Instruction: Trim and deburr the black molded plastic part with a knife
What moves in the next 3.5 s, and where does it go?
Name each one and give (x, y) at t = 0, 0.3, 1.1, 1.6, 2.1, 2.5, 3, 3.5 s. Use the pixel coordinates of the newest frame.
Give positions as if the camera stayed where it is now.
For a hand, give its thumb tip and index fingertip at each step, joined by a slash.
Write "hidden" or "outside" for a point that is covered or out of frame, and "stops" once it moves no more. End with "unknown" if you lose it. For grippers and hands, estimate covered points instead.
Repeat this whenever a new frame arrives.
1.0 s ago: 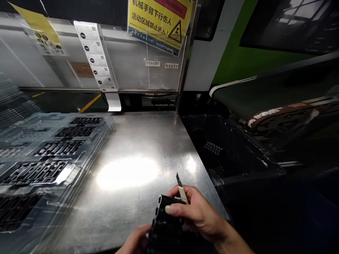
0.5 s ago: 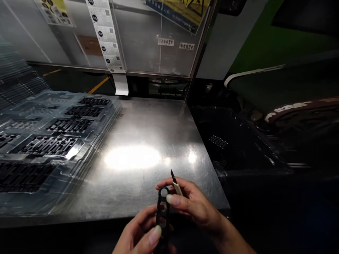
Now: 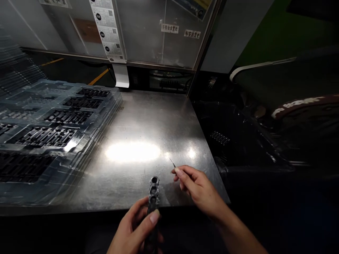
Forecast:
cream-handled trimming knife: (177, 171) (168, 190) (164, 196) (164, 196) (164, 196) (164, 197) (166, 199) (175, 187)
left hand: (157, 207)/(153, 197) (157, 204)/(148, 191) stops
right hand: (174, 171)/(171, 179) (170, 194)/(164, 196) (167, 197)/(164, 196) (168, 197)/(164, 197) (167, 197)/(164, 197) (168, 197)/(165, 199) (169, 200)/(168, 199) (176, 190)/(174, 180)

